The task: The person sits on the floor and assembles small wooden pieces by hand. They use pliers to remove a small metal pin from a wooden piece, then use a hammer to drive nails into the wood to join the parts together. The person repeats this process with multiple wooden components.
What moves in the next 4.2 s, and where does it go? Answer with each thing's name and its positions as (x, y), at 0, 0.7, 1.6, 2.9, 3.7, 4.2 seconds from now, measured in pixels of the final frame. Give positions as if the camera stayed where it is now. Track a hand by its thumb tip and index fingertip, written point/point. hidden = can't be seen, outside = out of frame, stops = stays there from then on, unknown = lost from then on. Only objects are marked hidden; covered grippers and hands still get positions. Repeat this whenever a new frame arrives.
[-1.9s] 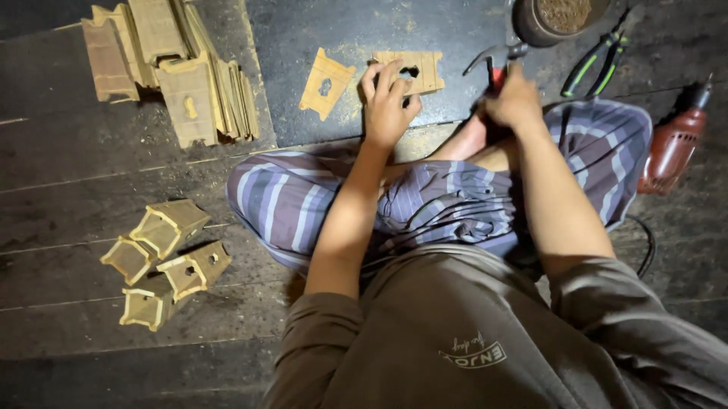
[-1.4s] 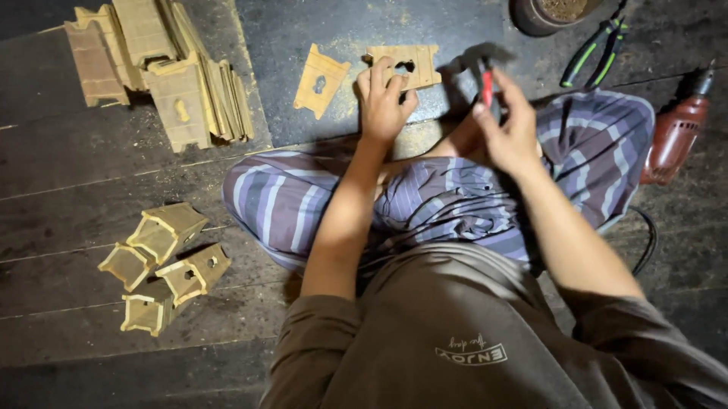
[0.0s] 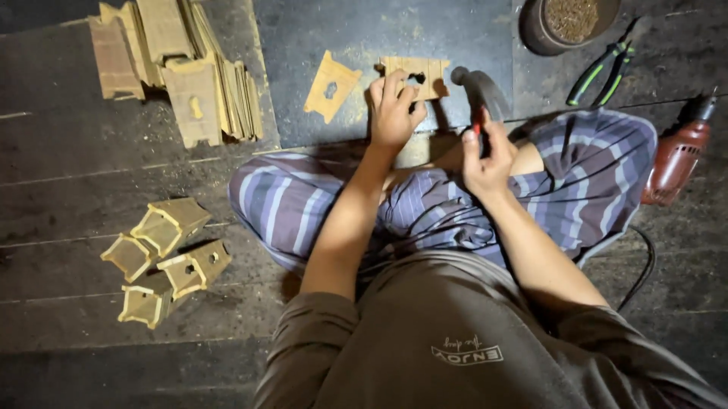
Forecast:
claw hammer with red and black handle: (479, 116) (488, 103) (497, 94) stops
left hand: (419, 103)/(414, 95) (410, 107)/(403, 94) (391, 103)/(392, 98) (401, 106)/(392, 105) stops
right hand: (464, 132)/(469, 114) (478, 118)/(487, 95) (566, 12)/(574, 0) (404, 97)/(406, 98) stops

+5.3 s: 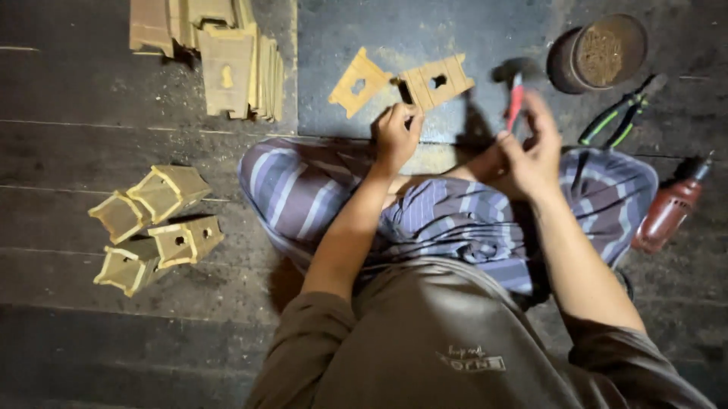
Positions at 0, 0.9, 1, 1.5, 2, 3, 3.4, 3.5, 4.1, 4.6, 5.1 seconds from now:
claw hammer with red and black handle: (515, 100) (480, 112) (466, 127) (458, 126) (476, 119) (514, 123) stops
left hand: (422, 116)/(414, 118) (422, 119)/(416, 115) (423, 120)/(417, 117) (423, 120)/(416, 118) (423, 119)/(417, 117) (414, 118)/(409, 116) (418, 117)/(411, 112) (417, 118)/(411, 113) (419, 120)/(411, 112) (420, 120)/(438, 77) (417, 118)/(438, 77)
right hand: (504, 136)/(527, 99) (476, 144)/(477, 128) (472, 147)/(472, 132) (474, 144)/(473, 129) (472, 142)/(468, 130) (590, 72)/(609, 59) (582, 77)/(600, 68) (583, 77)/(599, 69) (613, 59)/(611, 61) (467, 99)/(463, 100) (453, 109)/(450, 107)

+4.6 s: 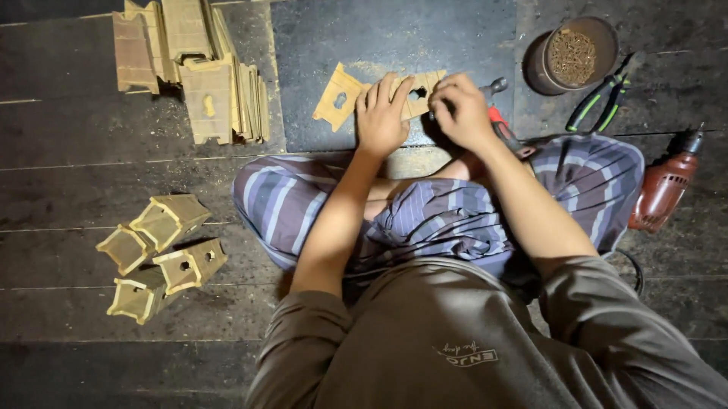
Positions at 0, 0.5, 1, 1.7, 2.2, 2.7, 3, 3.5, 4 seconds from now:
claw hammer with red and black handle: (496, 116) (496, 116) (496, 116) (496, 116) (490, 111) (463, 121) (462, 114) (470, 125) (441, 135)
three-sided wooden assembly: (416, 94) (383, 91) (387, 96) (392, 96) (395, 102) (388, 100) (387, 96) (383, 103) (378, 115)
right hand: (442, 97)/(438, 99) (431, 109)/(428, 107) (430, 110)/(428, 107) (425, 117)/(426, 112) (484, 130)/(494, 106) (462, 138)/(461, 122) (464, 137)/(461, 135) (477, 148)/(476, 132) (454, 142)/(449, 138)

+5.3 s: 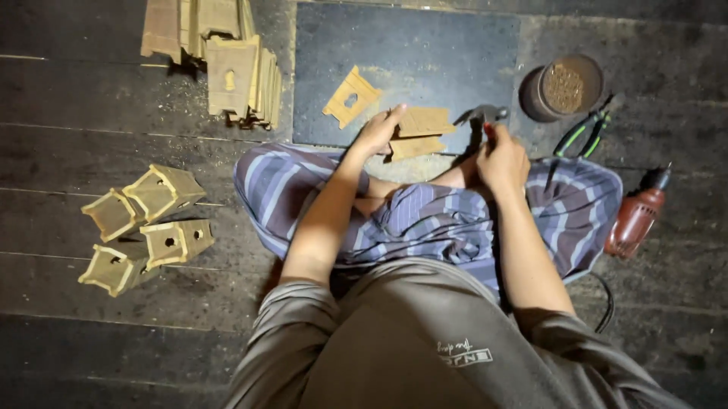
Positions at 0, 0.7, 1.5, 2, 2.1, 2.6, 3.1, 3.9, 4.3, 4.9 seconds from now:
three-sided wooden assembly: (419, 132) (406, 118) (406, 118) (437, 83) (433, 84) (405, 85) (393, 98) hidden hidden hidden
flat wooden panel with keyhole cutout: (351, 98) (355, 108) (411, 123) (481, 111) (466, 109) (433, 101) (420, 112) stops
left hand: (406, 109)/(395, 113) (368, 123)/(341, 102) (419, 138)/(408, 129) (431, 140)/(427, 133) (422, 133)/(420, 128) (416, 129)/(411, 109) (399, 132)/(391, 112) (423, 134)/(423, 91) stops
right hand: (483, 148)/(488, 134) (485, 140)/(493, 129) (419, 154)/(433, 109) (480, 141)/(502, 101) (472, 139)/(489, 94) (443, 129)/(440, 88) (480, 113)/(479, 83) (545, 91)/(550, 80) (549, 83)/(554, 84) (543, 87)/(553, 84)

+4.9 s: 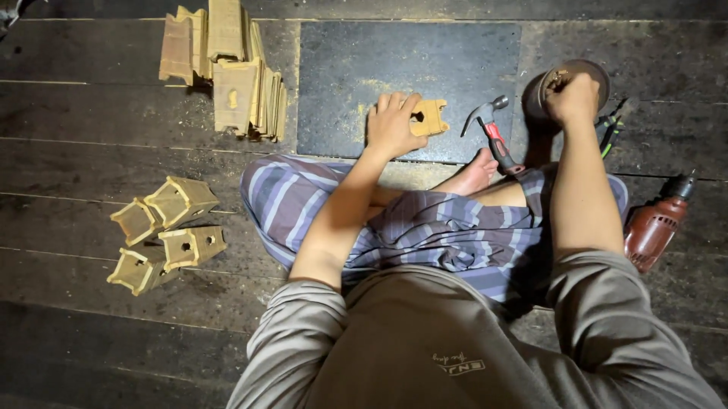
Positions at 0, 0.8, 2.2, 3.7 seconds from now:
right hand: (549, 91)/(561, 86) (568, 80)/(568, 82) (548, 82)/(539, 77) (448, 132)/(442, 126)

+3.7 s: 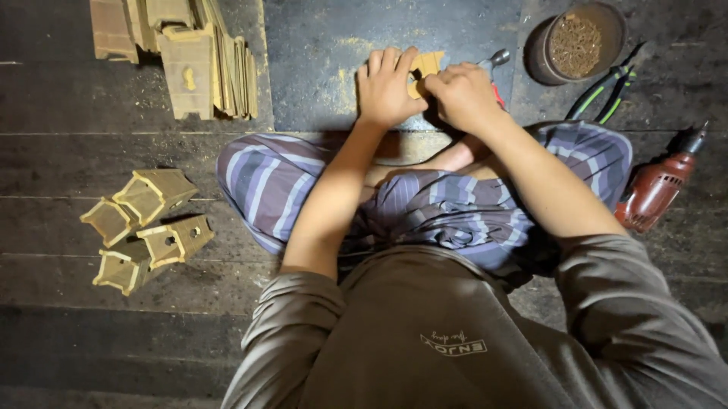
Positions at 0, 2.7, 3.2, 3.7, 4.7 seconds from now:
claw hammer with red and black handle: (496, 91) hidden hidden (451, 122) (452, 119)
flat wooden panel with keyhole cutout: (419, 74) (413, 95) (416, 91) (407, 86) (405, 78)
left hand: (421, 98)/(414, 52) (401, 103)/(400, 97) (409, 103)/(402, 100) (409, 102)/(401, 99) (412, 103)/(404, 90)

